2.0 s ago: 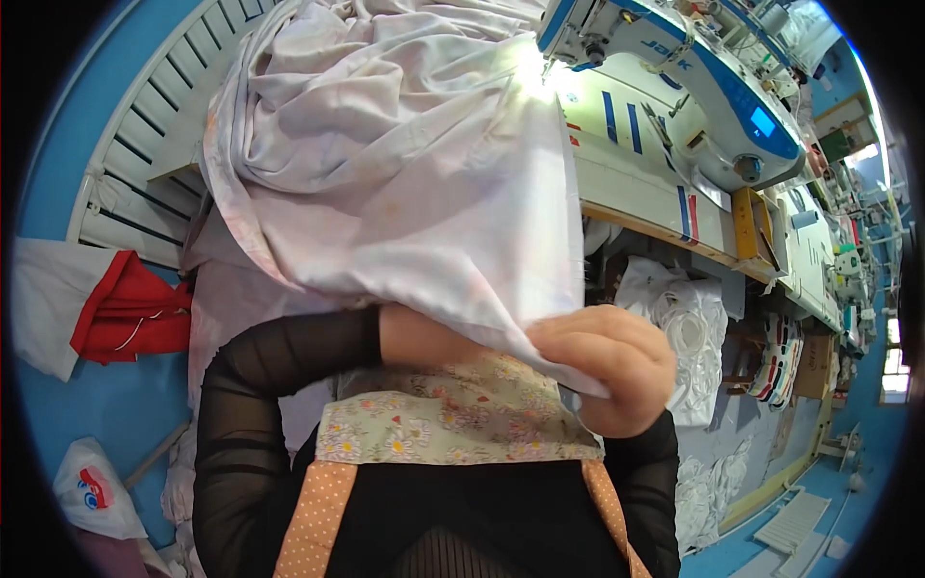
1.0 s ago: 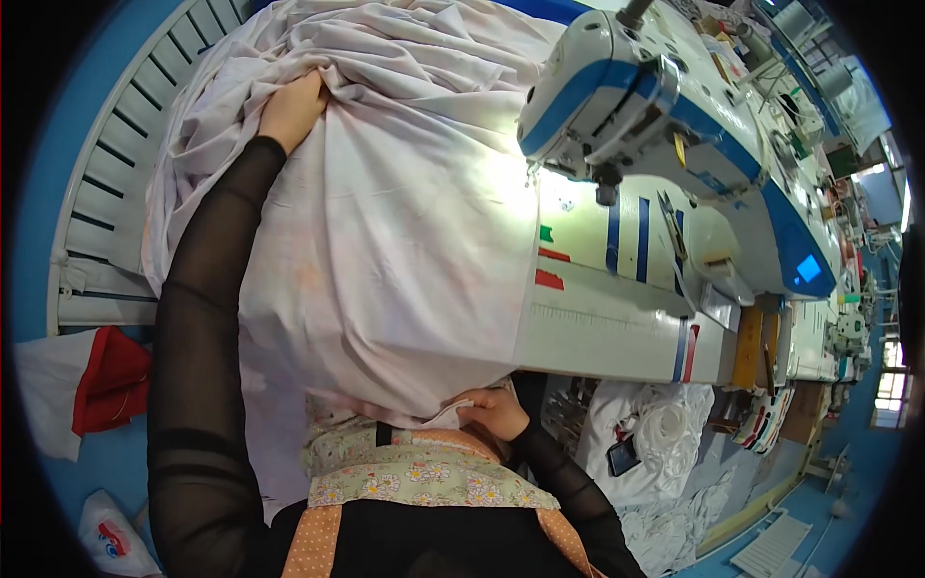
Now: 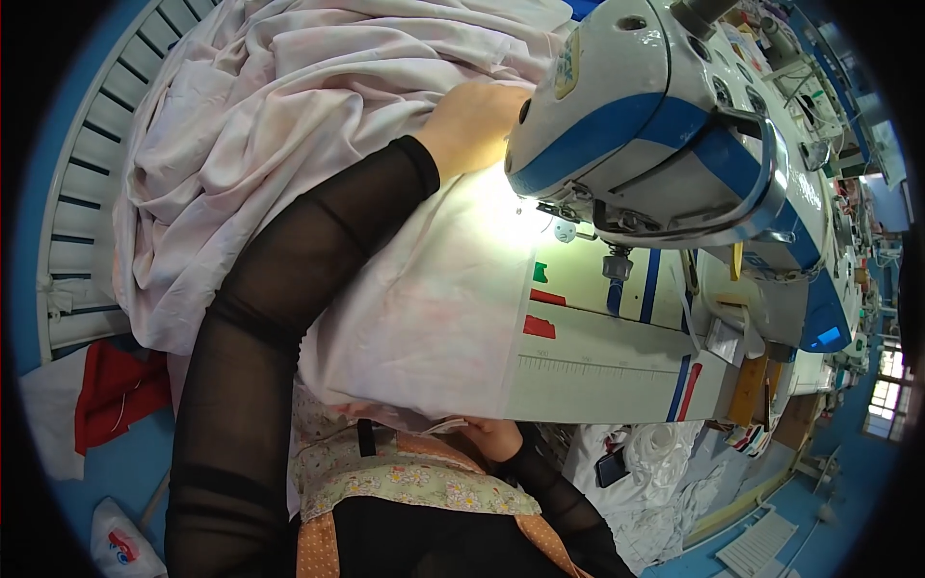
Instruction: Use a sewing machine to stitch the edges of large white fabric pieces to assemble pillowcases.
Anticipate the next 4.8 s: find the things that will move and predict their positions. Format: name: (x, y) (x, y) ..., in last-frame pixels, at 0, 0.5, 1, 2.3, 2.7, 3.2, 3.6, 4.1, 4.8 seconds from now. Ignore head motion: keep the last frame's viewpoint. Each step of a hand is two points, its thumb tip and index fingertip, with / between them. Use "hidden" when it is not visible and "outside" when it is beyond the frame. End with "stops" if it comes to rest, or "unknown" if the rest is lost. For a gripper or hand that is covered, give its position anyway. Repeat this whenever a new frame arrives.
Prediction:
large pale pinkish-white fabric: (340, 152) (401, 222) (398, 230) (324, 335) (334, 332) (328, 271) (339, 239) (374, 256) (372, 246)
left hand: (520, 129)/(528, 122) (526, 98)/(517, 83) (520, 111)/(514, 103) (383, 474)/(390, 416) (396, 475)/(412, 416) (321, 466)/(319, 429) (292, 237)/(279, 236) (498, 181)/(504, 158) (506, 144)/(507, 130)
right hand: (456, 430)/(445, 416) (460, 432)/(447, 424) (469, 431)/(454, 427) (463, 486)/(461, 484) (475, 479)/(468, 481) (480, 459)/(472, 459) (485, 450)/(475, 449) (483, 446)/(471, 441) (480, 448)/(470, 443)

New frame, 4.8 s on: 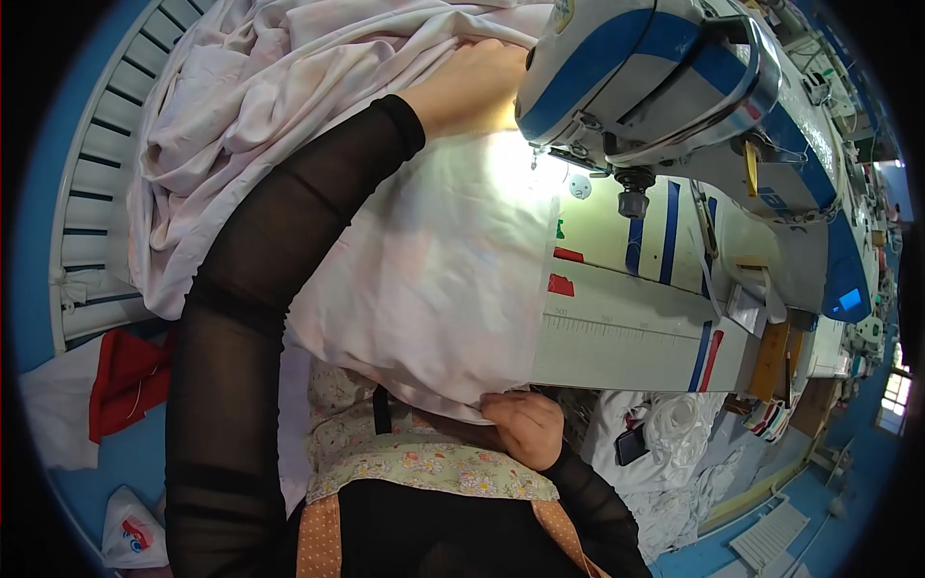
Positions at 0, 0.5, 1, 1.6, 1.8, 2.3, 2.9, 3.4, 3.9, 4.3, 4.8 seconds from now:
large pale pinkish-white fabric: (383, 210) (388, 215) (348, 177) (320, 194) (329, 186) (338, 181) (351, 159) (354, 158) (351, 151) (344, 152) (353, 232)
left hand: (515, 106)/(515, 94) (512, 101)/(512, 90) (498, 235)/(520, 199) (514, 236)/(538, 198) (502, 240)/(527, 203) (477, 276)/(512, 240) (490, 245)/(526, 203) (489, 234)/(529, 203) (489, 222)/(529, 196) (497, 207)/(531, 195) (404, 447)/(411, 429)
right hand: (497, 418)/(486, 412) (485, 419)/(478, 413) (861, 345)/(864, 322) (858, 299)/(861, 287) (861, 298)/(854, 287) (854, 311)/(860, 299) (521, 350)/(524, 295) (521, 348)/(523, 293) (520, 344)/(524, 286) (525, 334)/(526, 277) (537, 405)/(534, 396)

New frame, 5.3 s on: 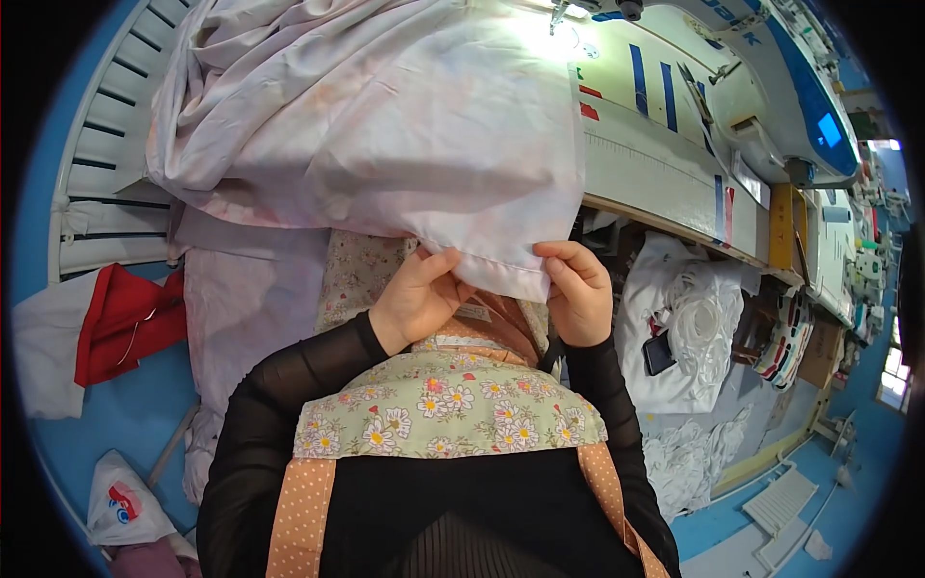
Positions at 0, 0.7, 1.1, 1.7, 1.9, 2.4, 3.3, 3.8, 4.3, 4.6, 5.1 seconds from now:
large pale pinkish-white fabric: (376, 123) (370, 126) (372, 125) (374, 127) (372, 129) (367, 131) (371, 117) (373, 53) (395, 58) (407, 55) (408, 68)
left hand: (450, 250)/(462, 229) (485, 345)/(486, 320) (502, 286)/(511, 276) (508, 287)/(512, 278) (506, 282)/(510, 277) (498, 297)/(512, 291) (496, 285)/(511, 262) (336, 145)/(334, 113) (353, 56)/(341, 56) (362, 34)/(352, 31) (367, 9)/(359, 5)
right hand: (548, 266)/(536, 250) (545, 291)/(536, 269) (534, 293)/(535, 272) (532, 292)/(530, 263) (531, 292)/(528, 265) (533, 304)/(524, 280) (552, 299)/(554, 289) (539, 279)/(528, 271) (545, 282)/(537, 271) (551, 265)/(548, 250) (555, 251)/(550, 238)

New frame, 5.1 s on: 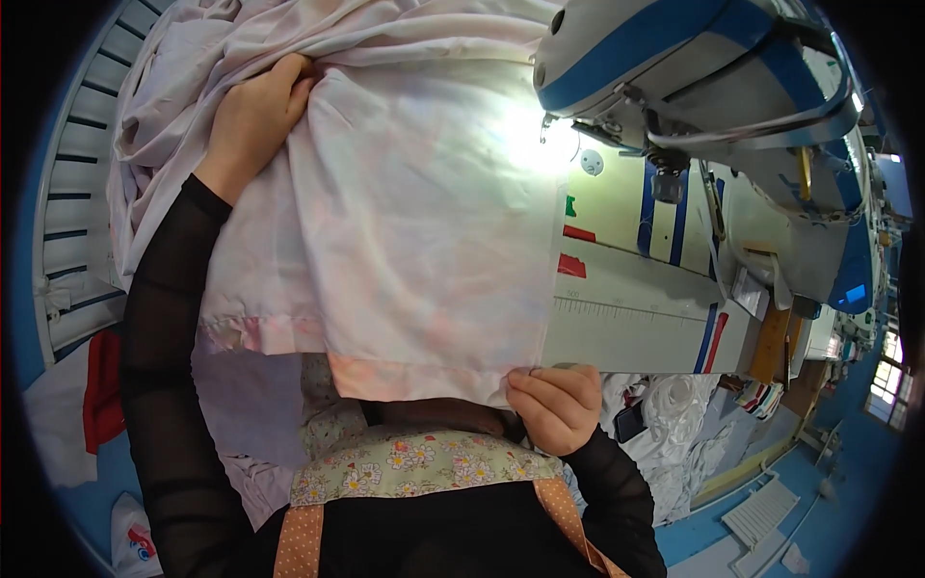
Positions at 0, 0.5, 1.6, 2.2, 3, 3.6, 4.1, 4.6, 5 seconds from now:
large pale pinkish-white fabric: (361, 173) (359, 187) (375, 143) (364, 151) stops
white ribbon strip: hidden hidden hidden (657, 384) (745, 426) (739, 293) (651, 325) (606, 313) (725, 418)
left hand: (310, 79)/(302, 71) (301, 62)/(302, 50) (458, 318)/(499, 253) (452, 333)/(483, 250) (457, 362)/(505, 291) (634, 357)/(693, 319) (581, 322)/(634, 285) (593, 299)/(641, 268) (464, 322)/(498, 266)
right hand: (521, 397)/(515, 395) (523, 388)/(517, 378) (510, 391)/(506, 368) (650, 381)/(655, 381) (729, 428)/(727, 425) (722, 318)/(733, 300) (725, 313)/(731, 303) (560, 352)/(563, 335) (732, 427)/(738, 426)

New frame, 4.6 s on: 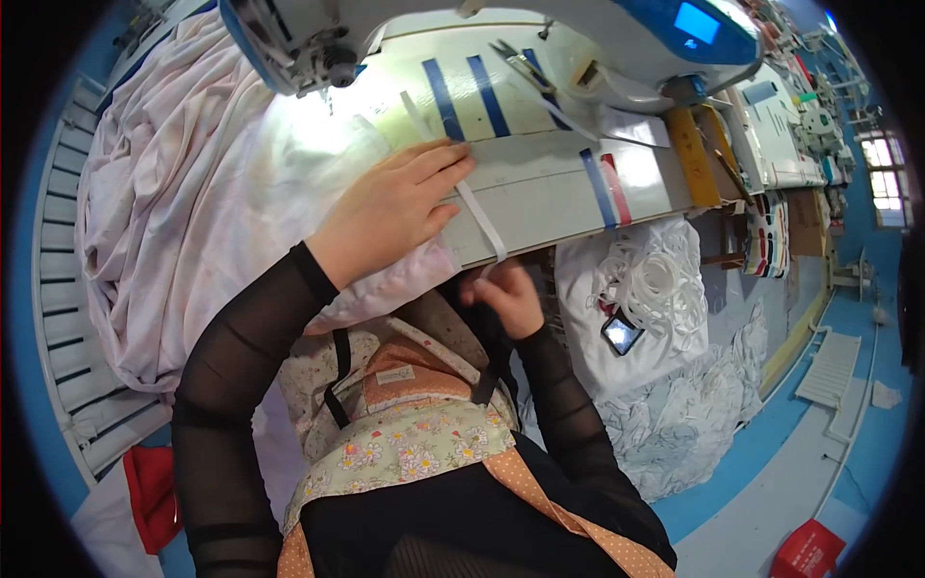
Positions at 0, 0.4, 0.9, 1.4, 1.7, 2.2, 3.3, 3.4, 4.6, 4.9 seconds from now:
large pale pinkish-white fabric: (231, 202) (231, 202) (231, 202) (231, 202) (231, 202) (231, 202) (231, 202) (231, 202) (224, 240) (231, 230)
white ribbon strip: (484, 224) (713, 277) hidden hidden hidden hidden hidden hidden hidden hidden
small white care label: hidden hidden (622, 130) (625, 135) (619, 129) (457, 210) (354, 302) (354, 302) (221, 287) (199, 252)
left hand: (442, 212)/(465, 162) (340, 284)/(333, 224) (251, 261)/(249, 210) (260, 289)/(254, 239) (291, 311)/(289, 268) (410, 282)/(386, 223) (359, 317)/(352, 317) (358, 315)/(350, 317) (216, 299)/(220, 285) (186, 260)/(189, 248)
right hand: (479, 286)/(477, 271) (725, 281)/(732, 277) (627, 131)/(634, 132) (646, 139)/(650, 138) (632, 132)/(639, 131) (462, 209)/(459, 214) (377, 291)/(386, 288) (377, 291)/(387, 287) (464, 262)/(433, 246) (449, 268)/(427, 259)

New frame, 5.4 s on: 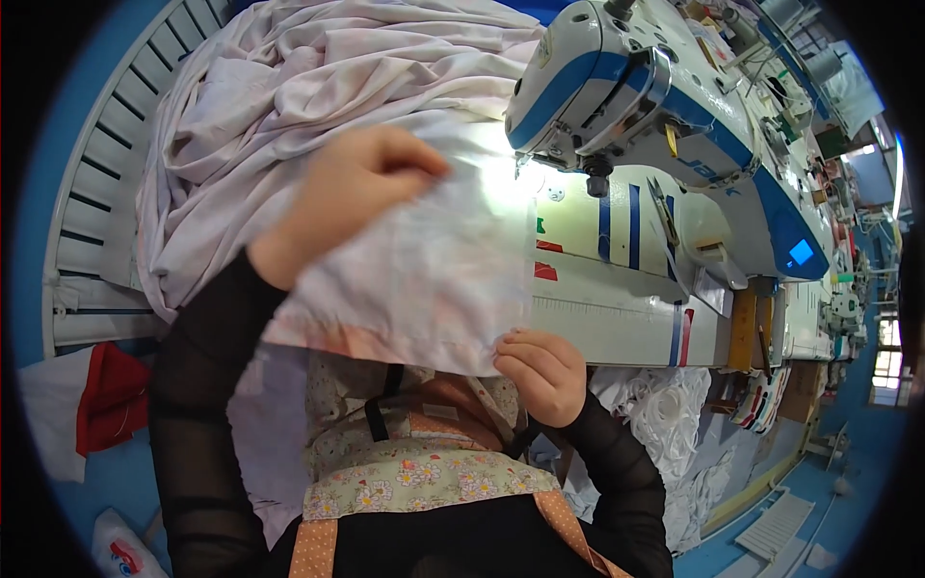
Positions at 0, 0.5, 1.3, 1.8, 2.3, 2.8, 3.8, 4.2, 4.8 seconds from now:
large pale pinkish-white fabric: (325, 144) (328, 180) (336, 193) (337, 189) (330, 154) (331, 184) (302, 123) (292, 109) (289, 119)
small white care label: (406, 199) (511, 189) (506, 191) (511, 172) (506, 115) (492, 122) hidden hidden hidden
white ribbon strip: hidden hidden hidden hidden hidden hidden hidden (648, 409) (672, 376)
left hand: (416, 177)/(430, 166) (487, 183)/(491, 183) (477, 212)/(499, 200) (479, 187)/(494, 180) (482, 135)/(488, 126) (483, 287)/(490, 272) (467, 223)/(487, 219) (462, 222)/(482, 219) (466, 222)/(478, 222)
right hand: (511, 372)/(504, 361) (508, 375)/(501, 359) (509, 381)/(500, 363) (513, 357)/(504, 337) (521, 302)/(510, 283) (532, 276)/(520, 260) (496, 412)/(493, 398) (643, 406)/(647, 408) (694, 390)/(695, 390)

